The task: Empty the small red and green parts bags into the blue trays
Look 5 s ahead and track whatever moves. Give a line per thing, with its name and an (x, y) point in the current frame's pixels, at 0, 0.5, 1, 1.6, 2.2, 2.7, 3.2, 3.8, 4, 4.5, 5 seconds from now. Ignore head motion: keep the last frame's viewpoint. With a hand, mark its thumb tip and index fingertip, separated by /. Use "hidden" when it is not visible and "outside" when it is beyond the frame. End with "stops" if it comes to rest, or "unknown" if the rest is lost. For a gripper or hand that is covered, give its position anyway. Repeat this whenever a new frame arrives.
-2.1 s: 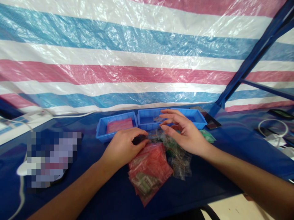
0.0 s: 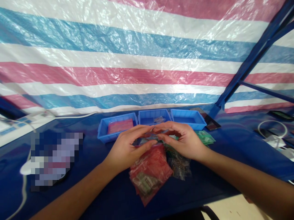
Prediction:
small clear parts bag: (153, 135) (156, 135) (157, 125) (153, 133) hidden hidden hidden hidden hidden hidden hidden
red zip bag of metal parts: (150, 177) (150, 177) (150, 177) (150, 177) (150, 177) (151, 175) (152, 162) (161, 152) (162, 146) (164, 137) (156, 129)
left hand: (154, 142)/(157, 130) (153, 137)/(153, 127) (149, 136)/(157, 133) (150, 134)/(154, 130) (157, 148)/(157, 140) (158, 154)/(160, 152) (153, 140)/(154, 141) (150, 135)/(152, 131) (150, 134)/(152, 130) (150, 140)/(157, 132) (146, 129)/(147, 125)
right hand: (160, 137)/(155, 131) (159, 139)/(157, 136) (167, 129)/(159, 132) (164, 136)/(152, 135) (165, 129)/(158, 125) (163, 131)/(159, 130) (161, 139)/(157, 134) (162, 134)/(159, 128) (164, 129)/(161, 124) (168, 122)/(168, 118) (162, 134)/(162, 120)

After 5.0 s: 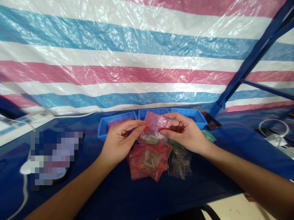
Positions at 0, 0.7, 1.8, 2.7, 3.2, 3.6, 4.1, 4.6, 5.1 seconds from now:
red zip bag of metal parts: (156, 128) (149, 126) (147, 127) (135, 111) (120, 122) stops
red zip bag of small parts: (151, 161) (151, 161) (151, 161) (151, 161) (151, 161) (151, 161) (153, 161) (155, 135) (155, 129)
left hand: (146, 128)/(146, 124) (146, 129)/(149, 126) (144, 129)/(148, 127) (129, 116)/(120, 102) (113, 120)/(114, 113) (120, 121)/(120, 120) (139, 129)/(142, 127) (147, 140)/(151, 130) (147, 131)/(149, 129)
right hand: (162, 133)/(162, 119) (163, 134)/(158, 127) (164, 133)/(158, 129) (163, 134)/(155, 122) (163, 132)/(158, 124) (159, 149)/(152, 136) (162, 178)/(147, 158) (163, 133)/(160, 140) (163, 130)/(162, 128)

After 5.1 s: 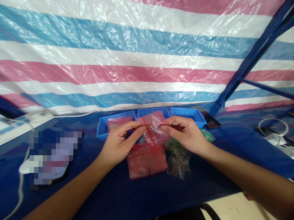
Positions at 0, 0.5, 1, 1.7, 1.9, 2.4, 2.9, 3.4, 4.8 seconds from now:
red zip bag of small parts: (153, 128) (155, 129) (153, 125) (152, 127) (152, 125) (154, 127) (159, 133) (154, 130) (153, 131)
left hand: (145, 130)/(147, 129) (148, 131)/(148, 120) (141, 128)/(145, 121) (146, 127)/(141, 113) (144, 126)/(145, 122) (146, 130)/(149, 132) (155, 141)/(155, 128) (149, 131)/(147, 129) (149, 134)/(145, 116)
right hand: (161, 129)/(160, 128) (164, 124)/(162, 127) (166, 123)/(160, 120) (164, 125)/(164, 113) (166, 124)/(159, 121) (166, 126)/(165, 123) (165, 126)/(164, 126) (164, 127)/(163, 126) (158, 141)/(155, 130)

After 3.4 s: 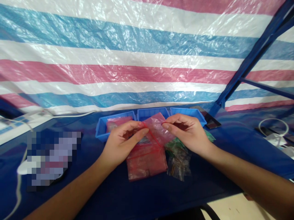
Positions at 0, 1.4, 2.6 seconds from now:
left hand: (149, 132)/(147, 130) (149, 135)/(144, 116) (149, 134)/(141, 109)
right hand: (164, 127)/(163, 126) (158, 141)/(155, 131) (160, 133)/(161, 125)

